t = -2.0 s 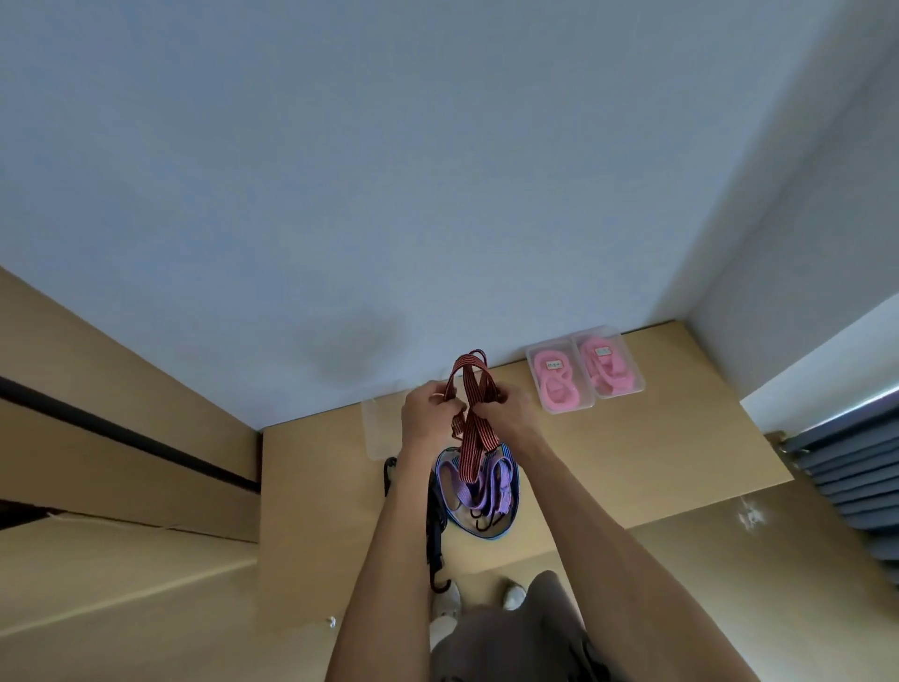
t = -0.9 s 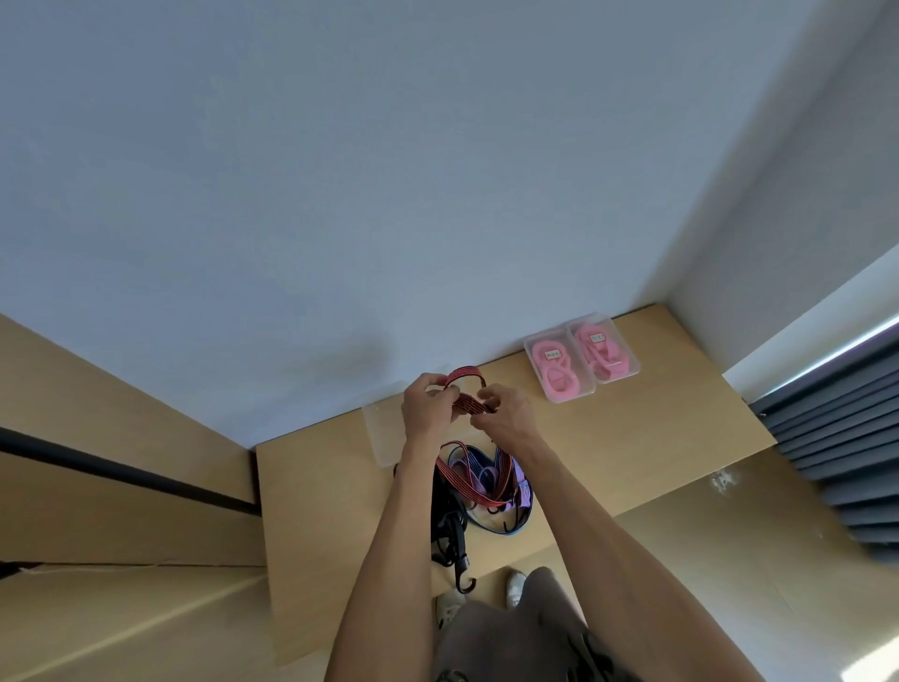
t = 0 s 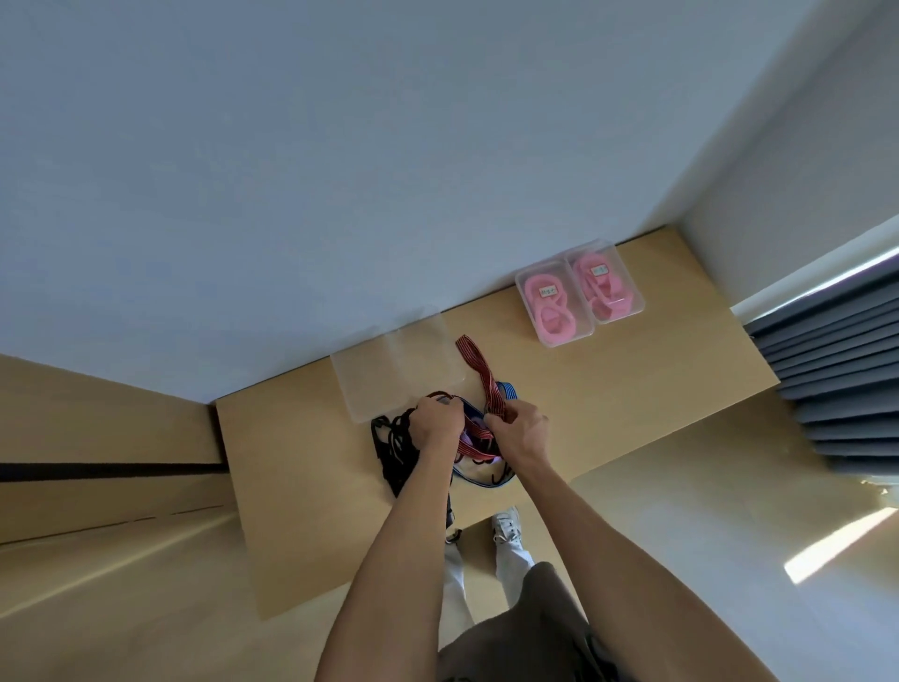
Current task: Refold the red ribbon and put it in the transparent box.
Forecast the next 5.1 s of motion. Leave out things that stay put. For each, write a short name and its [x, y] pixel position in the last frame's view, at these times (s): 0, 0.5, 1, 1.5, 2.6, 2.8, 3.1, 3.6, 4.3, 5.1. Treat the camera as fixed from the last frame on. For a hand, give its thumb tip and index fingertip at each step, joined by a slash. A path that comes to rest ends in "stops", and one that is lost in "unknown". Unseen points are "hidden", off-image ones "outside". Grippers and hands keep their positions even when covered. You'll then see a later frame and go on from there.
red striped ribbon strap with hooks: [489, 401] [494, 406] [489, 411] [473, 383] [478, 369] [476, 383] [477, 370] [514, 362] [499, 374] [447, 340]
left hand: [457, 399]/[446, 414] [463, 420]/[453, 426] [467, 394]/[461, 400] [488, 308]/[498, 296] [410, 250]/[386, 235] [401, 269]/[404, 243] [415, 286]/[439, 275] [441, 283]/[465, 279] [431, 255]/[444, 239] [446, 202]/[449, 197]
right hand: [486, 419]/[494, 427] [493, 422]/[497, 426] [485, 341]/[483, 338] [493, 287]/[497, 270] [475, 321]/[464, 306] [476, 322]/[461, 321] [478, 308]/[468, 284] [497, 265]/[497, 280] [480, 273]/[468, 309] [470, 276]/[461, 270]

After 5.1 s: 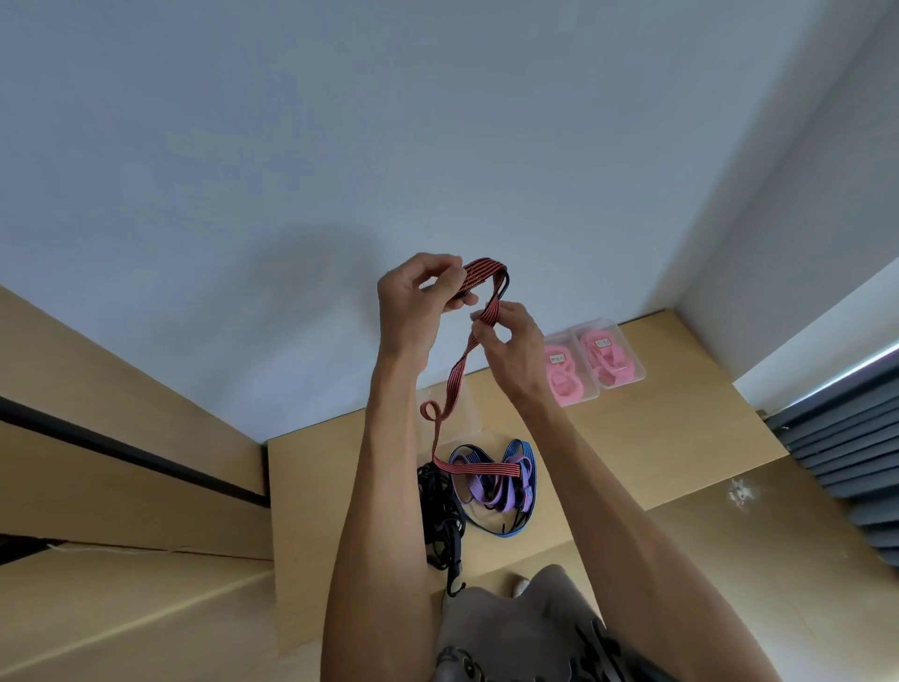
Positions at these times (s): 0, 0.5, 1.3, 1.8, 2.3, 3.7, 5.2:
red striped ribbon strap with hooks: [459, 366] [500, 362] [488, 355] [491, 382] [530, 373] [454, 318] [509, 254]
left hand: [460, 268]/[461, 265] [449, 190]/[458, 164] [452, 265]/[460, 253] [445, 282]/[449, 273] [449, 309]/[460, 307] [466, 245]/[467, 225] [502, 274]/[513, 264]
right hand: [479, 323]/[472, 320] [494, 249]/[490, 251] [489, 318]/[469, 323] [468, 317]/[466, 329] [491, 315]/[476, 310] [486, 252]/[489, 227] [504, 171]/[503, 146]

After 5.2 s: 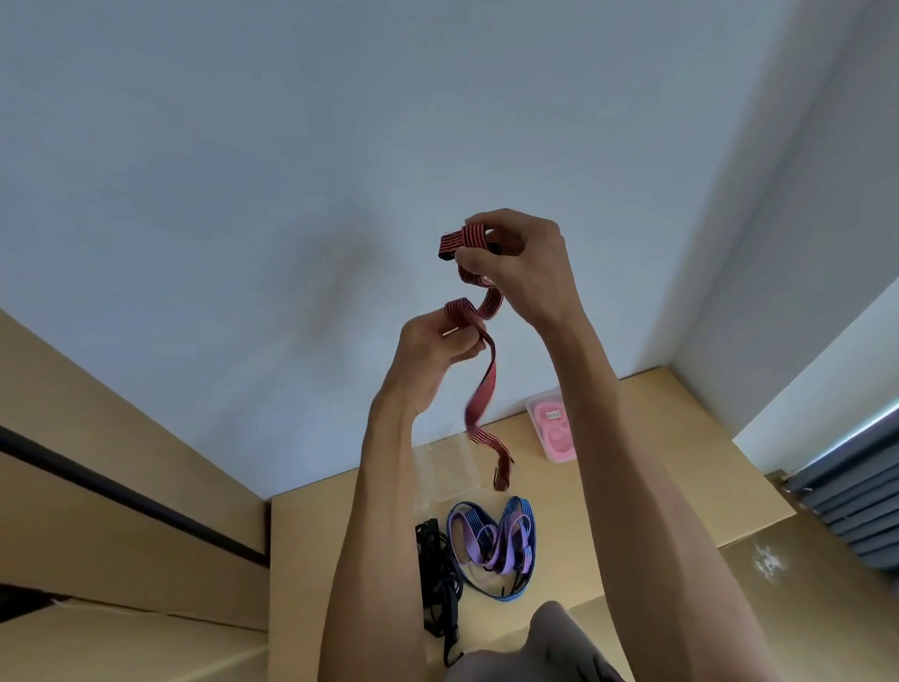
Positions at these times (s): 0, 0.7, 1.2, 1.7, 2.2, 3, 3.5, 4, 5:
red striped ribbon strap with hooks: [478, 321] [447, 296] [454, 340] [475, 341] [493, 381] [472, 367] [466, 342] [477, 375] [460, 351]
left hand: [476, 337]/[483, 329] [493, 397]/[482, 395] [438, 263]/[457, 280] [440, 293]/[439, 288] [443, 335]/[443, 330] [441, 334]/[445, 334] [433, 315]/[432, 311] [440, 343]/[445, 335] [439, 353]/[445, 346]
right hand: [467, 255]/[466, 236] [461, 218]/[463, 193] [464, 301]/[462, 270] [467, 310]/[476, 277] [455, 316]/[470, 313] [467, 320]/[462, 325] [468, 336]/[453, 338] [471, 319]/[459, 340] [475, 361]/[454, 351]

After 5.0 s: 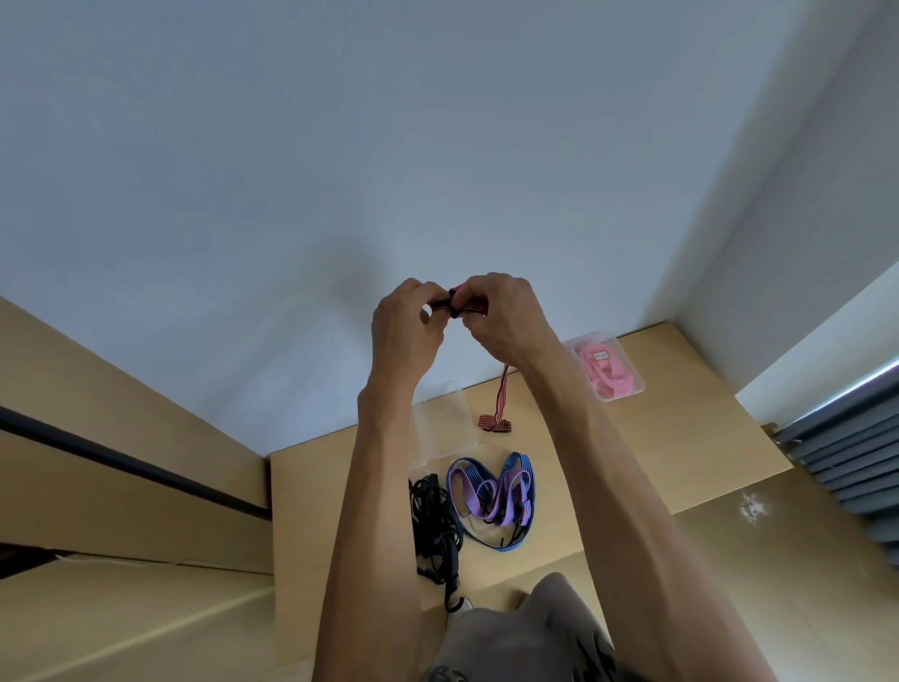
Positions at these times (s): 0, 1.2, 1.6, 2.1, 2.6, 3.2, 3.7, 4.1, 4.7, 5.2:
red striped ribbon strap with hooks: [464, 307] [449, 311] [448, 299] [468, 323] [460, 307] [470, 295] [457, 286] [469, 289] [462, 308] [467, 295]
left hand: [440, 308]/[447, 300] [419, 310]/[422, 277] [412, 295]/[422, 274] [439, 309]/[449, 300] [440, 297]/[445, 292] [454, 281]/[452, 265] [443, 279]/[462, 280] [454, 273]/[459, 271] [445, 284]/[453, 280] [453, 290]/[453, 275]
right hand: [480, 317]/[457, 306] [492, 312]/[464, 301] [457, 335]/[446, 313] [465, 286]/[463, 319] [472, 308]/[474, 293] [480, 251]/[468, 278] [479, 271]/[479, 251] [475, 290]/[483, 262] [481, 294]/[477, 280] [473, 285]/[466, 270]

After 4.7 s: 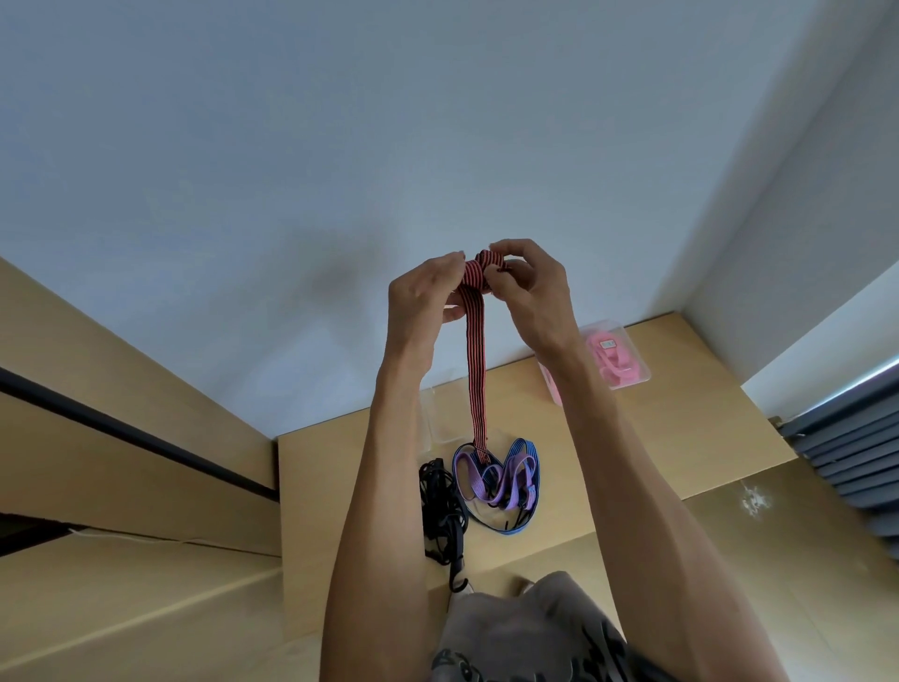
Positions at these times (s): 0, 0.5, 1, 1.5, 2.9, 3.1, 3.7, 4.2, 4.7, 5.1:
red striped ribbon strap with hooks: [475, 288] [480, 275] [479, 275] [479, 265] [476, 272] [477, 268] [461, 279] [469, 277] [466, 273] [474, 273]
left hand: [459, 263]/[467, 260] [466, 270]/[466, 255] [459, 258]/[459, 247] [462, 259]/[474, 255] [463, 281]/[475, 274] [471, 281]/[485, 278] [442, 270]/[464, 274] [458, 265]/[462, 264] [463, 282]/[455, 255] [454, 267]/[458, 250]
right hand: [494, 275]/[490, 260] [487, 265]/[479, 250] [489, 277]/[482, 238] [493, 267]/[500, 239] [495, 270]/[492, 249] [497, 270]/[498, 239] [481, 286]/[470, 260] [489, 275]/[477, 262] [490, 267]/[478, 253] [498, 269]/[483, 258]

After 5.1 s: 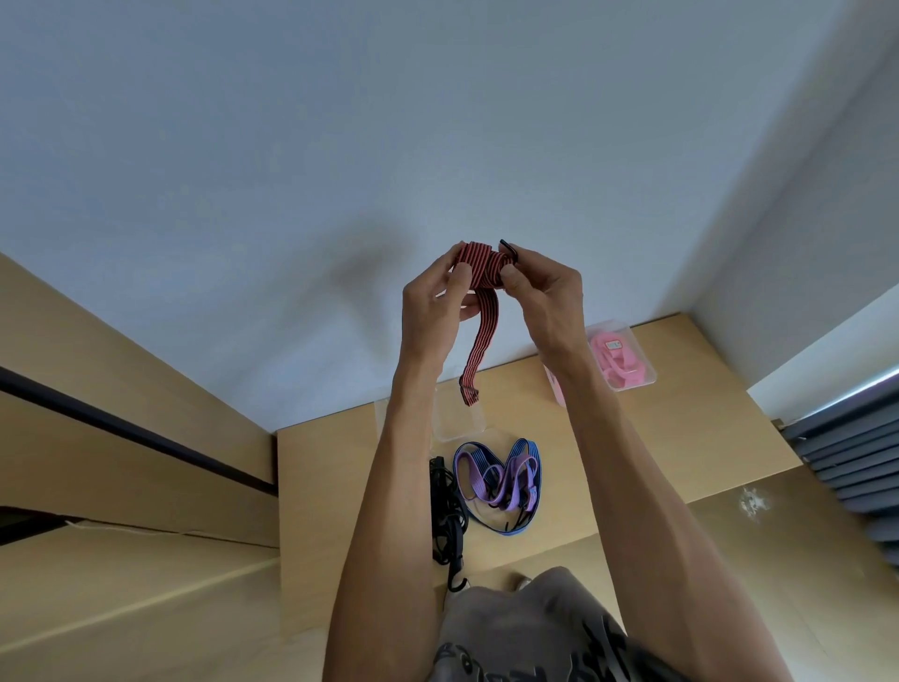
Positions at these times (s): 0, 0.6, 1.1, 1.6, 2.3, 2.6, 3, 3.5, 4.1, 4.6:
red striped ribbon strap with hooks: [483, 273] [477, 283] [479, 281] [476, 287] [472, 290] [466, 286] [469, 278] [472, 297] [470, 305] [465, 298]
left hand: [463, 266]/[467, 249] [472, 274]/[458, 252] [473, 289]/[459, 252] [468, 283]/[453, 259] [460, 277]/[478, 280] [467, 293]/[463, 278] [464, 296]/[450, 272] [476, 305]/[477, 285] [466, 306]/[471, 304] [459, 314]/[452, 296]
right hand: [508, 269]/[493, 257] [509, 290]/[492, 269] [501, 294]/[494, 264] [501, 307]/[494, 270] [501, 306]/[482, 272] [481, 279]/[485, 262] [482, 289]/[487, 262] [484, 287]/[483, 283] [490, 308]/[477, 285] [492, 315]/[473, 289]

